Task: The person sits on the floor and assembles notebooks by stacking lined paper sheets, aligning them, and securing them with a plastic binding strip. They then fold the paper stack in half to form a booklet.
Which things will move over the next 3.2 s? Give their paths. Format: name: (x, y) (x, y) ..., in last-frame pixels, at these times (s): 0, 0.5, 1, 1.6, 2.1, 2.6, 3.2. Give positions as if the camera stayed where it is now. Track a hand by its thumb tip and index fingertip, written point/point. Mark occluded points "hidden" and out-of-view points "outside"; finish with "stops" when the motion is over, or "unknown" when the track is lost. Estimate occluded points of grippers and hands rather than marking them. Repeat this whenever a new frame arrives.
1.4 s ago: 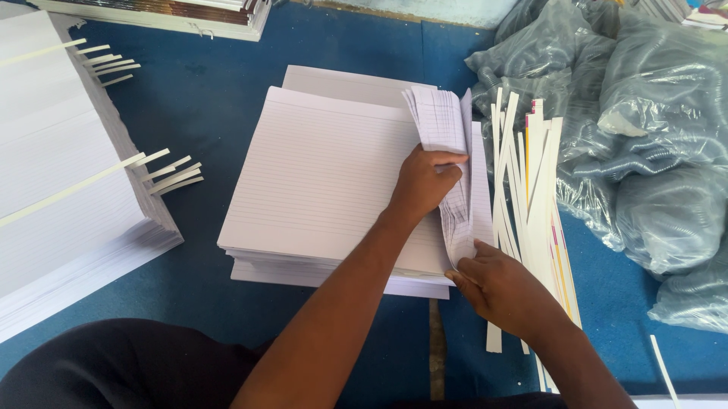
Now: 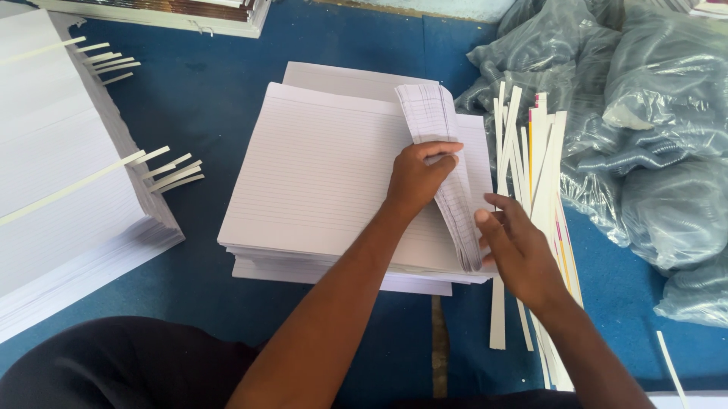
bunch of lined paper sheets: (359, 177) (367, 176) (370, 174) (416, 154) (536, 140) (694, 156) (638, 202)
left hand: (454, 159)/(461, 148) (447, 132)/(414, 110) (447, 138)/(422, 116) (507, 266)/(485, 279) (445, 162)/(440, 158) (570, 161)/(548, 159) (552, 210)/(545, 203)
right hand: (481, 216)/(487, 202) (482, 188)/(480, 208) (480, 218)/(473, 217) (529, 213)/(515, 205) (623, 219)/(609, 206) (717, 264)/(719, 238) (638, 287)/(640, 269)

